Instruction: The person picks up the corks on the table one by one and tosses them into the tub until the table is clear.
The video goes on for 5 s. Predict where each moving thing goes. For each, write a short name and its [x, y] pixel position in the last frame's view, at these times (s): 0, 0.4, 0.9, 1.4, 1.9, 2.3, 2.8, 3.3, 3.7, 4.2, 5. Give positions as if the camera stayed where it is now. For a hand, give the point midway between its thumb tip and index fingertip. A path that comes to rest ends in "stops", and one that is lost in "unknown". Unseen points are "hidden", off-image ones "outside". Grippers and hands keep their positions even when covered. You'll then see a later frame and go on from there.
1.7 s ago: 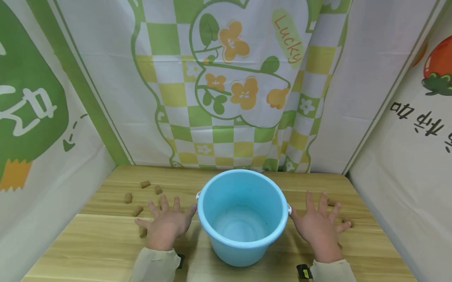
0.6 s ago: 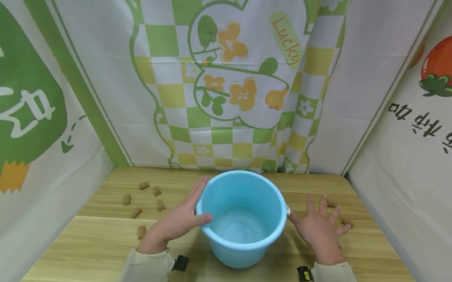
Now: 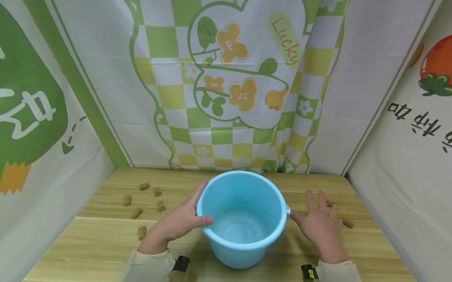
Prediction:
right hand: [291, 196] [313, 184] [350, 179] [362, 197] [358, 209] [348, 212] [340, 213] stops

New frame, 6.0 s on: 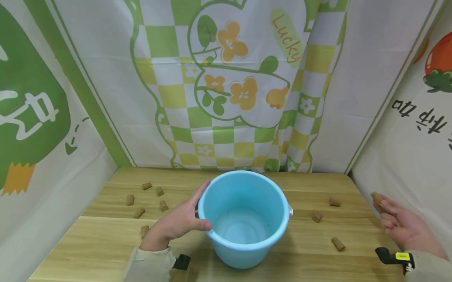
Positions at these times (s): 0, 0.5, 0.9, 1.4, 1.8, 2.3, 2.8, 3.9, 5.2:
brown cork: [377, 197] [372, 173] [361, 162] [334, 155] [309, 150] [281, 159] [261, 170] [257, 221] hidden
right hand: [369, 195] [365, 171] [354, 159] [327, 153] [302, 147] [274, 157] [256, 168] [264, 151] [347, 150]

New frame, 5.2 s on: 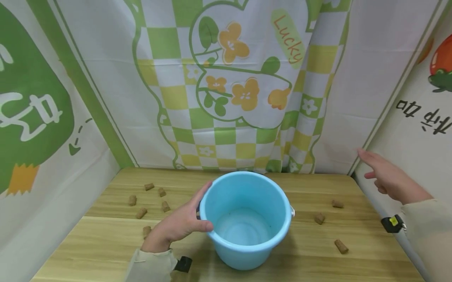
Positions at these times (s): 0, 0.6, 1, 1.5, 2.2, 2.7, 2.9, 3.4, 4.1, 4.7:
brown cork: [338, 204] [338, 204] [338, 204] [338, 204] [338, 204] [337, 202] [338, 201] [344, 199] [346, 186] [335, 165]
right hand: [350, 151] [355, 176] [348, 194] [345, 201] [329, 200] [328, 199] [328, 198] [334, 194] [339, 180] [327, 162]

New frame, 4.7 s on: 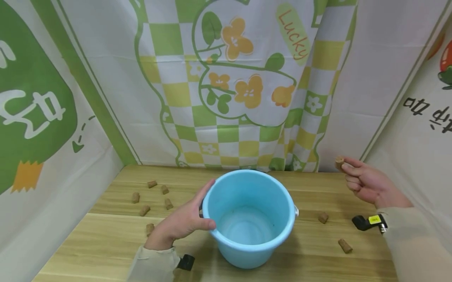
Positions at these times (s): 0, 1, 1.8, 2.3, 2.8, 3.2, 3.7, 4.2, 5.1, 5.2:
brown cork: [340, 164] [292, 157] [276, 165] [254, 192] [263, 230] stops
right hand: [332, 161] [284, 157] [269, 163] [258, 161] [272, 158] [287, 155] [317, 155] [344, 170] [351, 218] [349, 220]

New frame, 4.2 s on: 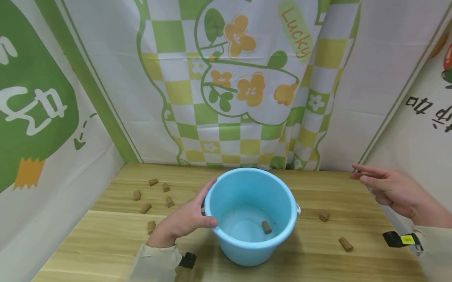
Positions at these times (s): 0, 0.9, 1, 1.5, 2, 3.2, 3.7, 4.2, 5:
brown cork: [345, 244] [345, 244] [345, 244] [345, 244] [345, 244] [342, 238] [342, 237] [347, 230] [373, 199]
right hand: [346, 169] [352, 217] [351, 219] [341, 230] [335, 235] [333, 232] [333, 231] [338, 224] [365, 194]

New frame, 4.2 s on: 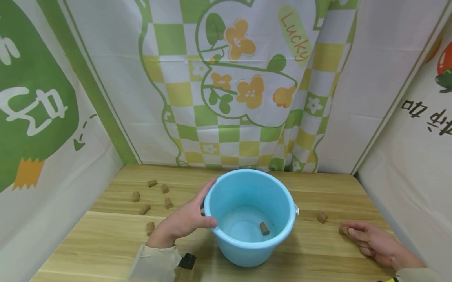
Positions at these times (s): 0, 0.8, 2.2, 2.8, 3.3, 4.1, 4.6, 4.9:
brown cork: [345, 230] [370, 200] [303, 143] [282, 147] [263, 165] [237, 217] stops
right hand: [336, 225] [363, 195] [295, 143] [273, 146] [257, 151] [280, 149] [317, 161] [330, 177]

